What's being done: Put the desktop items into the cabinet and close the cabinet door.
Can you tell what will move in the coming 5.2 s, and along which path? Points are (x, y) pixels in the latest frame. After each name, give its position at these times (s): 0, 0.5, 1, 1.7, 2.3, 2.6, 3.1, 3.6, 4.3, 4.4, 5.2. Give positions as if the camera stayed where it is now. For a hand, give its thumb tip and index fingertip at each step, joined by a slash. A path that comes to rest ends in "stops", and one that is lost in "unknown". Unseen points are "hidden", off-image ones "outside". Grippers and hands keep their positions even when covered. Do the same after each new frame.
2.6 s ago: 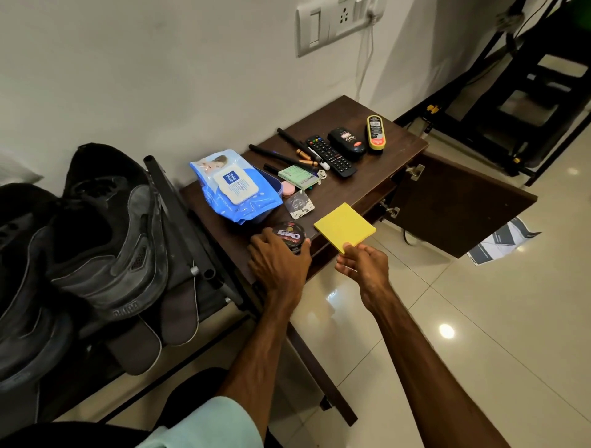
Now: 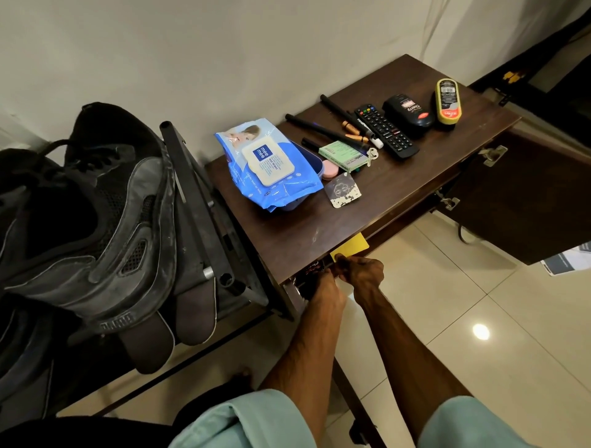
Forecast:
yellow sticky note pad: hidden (348, 249) (354, 246) (371, 239) stops
small green box: (344, 155) (344, 155) (344, 155) (350, 151) (369, 174) (433, 182) (394, 225) (380, 224) stops
small gray patterned packet: (342, 189) (342, 189) (342, 189) (342, 189) (355, 200) (397, 218) (396, 254) (390, 245) (412, 235) (419, 239) (404, 208)

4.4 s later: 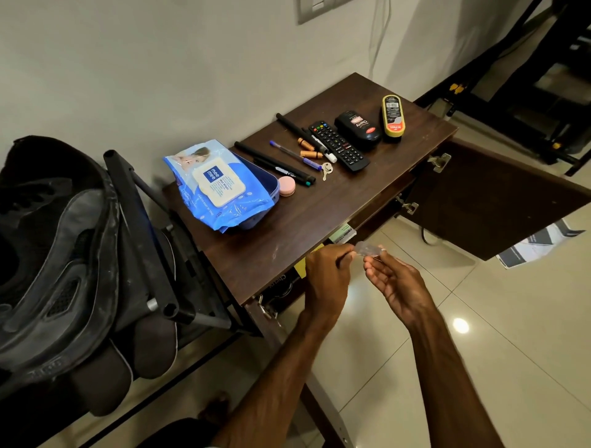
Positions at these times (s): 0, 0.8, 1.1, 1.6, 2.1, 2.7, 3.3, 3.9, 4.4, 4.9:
small gray patterned packet: (368, 249) (360, 219) stops
small pink-lidded jar: (286, 186) (286, 186) (286, 186) (286, 186) (303, 197) (310, 204) (315, 208) (338, 213) (358, 221) (358, 223)
small silver keys: (326, 170) (326, 170) (326, 170) (326, 170) (326, 170) (325, 169) (331, 182) (366, 195) hidden hidden
left hand: (351, 252)/(349, 244) (325, 234)/(324, 223) (320, 232)/(321, 220) (304, 230)/(307, 214) (303, 227)/(297, 212) (320, 211)/(304, 202) (326, 216)/(310, 206) (349, 223)/(332, 211) (366, 231)/(349, 215) (366, 234)/(350, 218)
right hand: (381, 251)/(370, 252) (364, 218)/(370, 220) (376, 224)/(378, 223) (301, 198)/(293, 168) (299, 206)/(306, 193) (325, 179)/(328, 175) (325, 188)/(333, 181) (368, 194)/(366, 187) (384, 214)/(386, 210) (384, 212)/(383, 208)

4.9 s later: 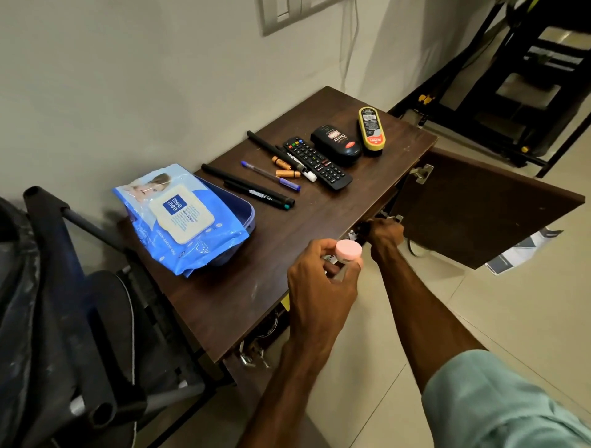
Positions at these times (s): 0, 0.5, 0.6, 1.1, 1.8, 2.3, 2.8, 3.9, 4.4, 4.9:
small pink-lidded jar: (348, 250) (361, 252) (371, 254) (387, 215) (372, 211) stops
black remote control: (317, 163) (317, 163) (317, 163) (317, 163) (317, 163) (316, 162) (355, 160) (394, 197) (394, 193) (390, 197)
left hand: (358, 261)/(337, 244) (372, 265)/(350, 245) (376, 269)/(354, 248) (349, 258)/(333, 231) (337, 256)/(331, 237) (334, 256)/(333, 241) (342, 249)/(342, 233) (349, 261)/(336, 237) (350, 261)/(338, 236) (353, 254)/(345, 231)
right hand: (370, 228)/(368, 224) (375, 251)/(366, 241) (362, 261)/(360, 241) (375, 217)/(387, 213) (394, 217)/(396, 210) (323, 183)/(343, 166) (363, 184)/(379, 164) (386, 210)/(404, 201) (395, 210)/(408, 199) (378, 116)/(387, 112)

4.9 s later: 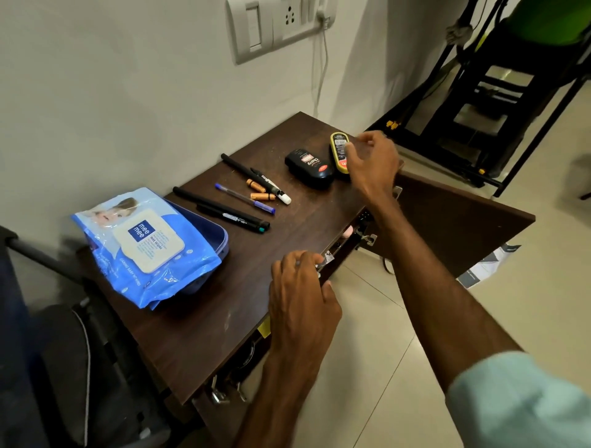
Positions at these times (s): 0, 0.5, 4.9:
yellow shoe brush: (342, 151) (354, 150) (243, 376)
left hand: (328, 278)/(320, 255) (319, 253)/(307, 240) unknown
right hand: (348, 143)/(357, 139) (344, 157)/(361, 143) (337, 342)/(330, 331)

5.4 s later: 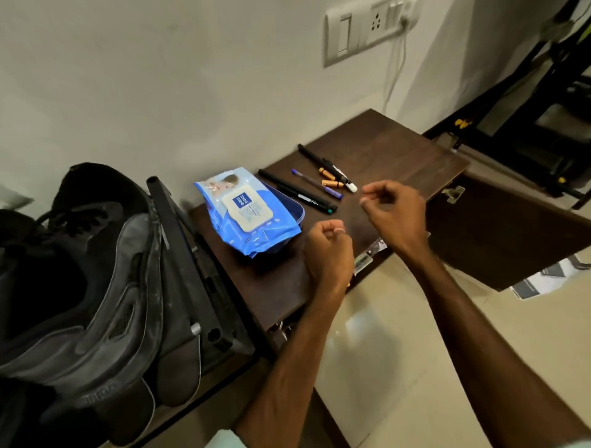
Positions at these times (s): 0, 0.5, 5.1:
long black rod: (297, 189) (303, 191) (334, 304)
left hand: (339, 234)/(345, 224) (334, 245)/(332, 232) unknown
right hand: (364, 201)/(364, 191) (322, 213)/(330, 209) unknown

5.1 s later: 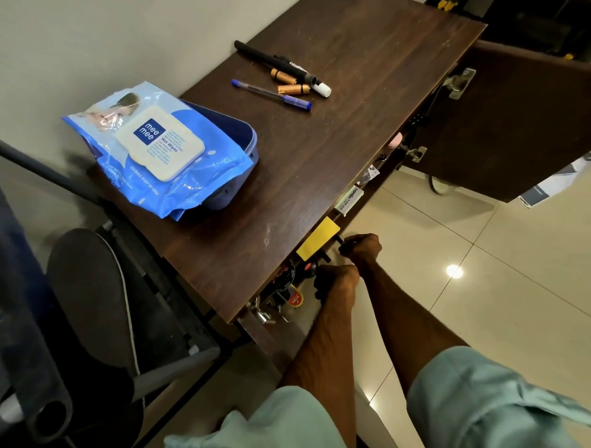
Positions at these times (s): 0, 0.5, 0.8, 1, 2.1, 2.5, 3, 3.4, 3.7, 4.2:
long black rod: (274, 62) (274, 62) (274, 62) (274, 62) (274, 64) (272, 56) (269, 82) (269, 88) (306, 95) (426, 229)
blue ballpoint pen: (272, 94) (272, 94) (272, 94) (272, 94) (272, 94) (272, 94) (270, 95) (272, 109) (354, 128) (432, 226)

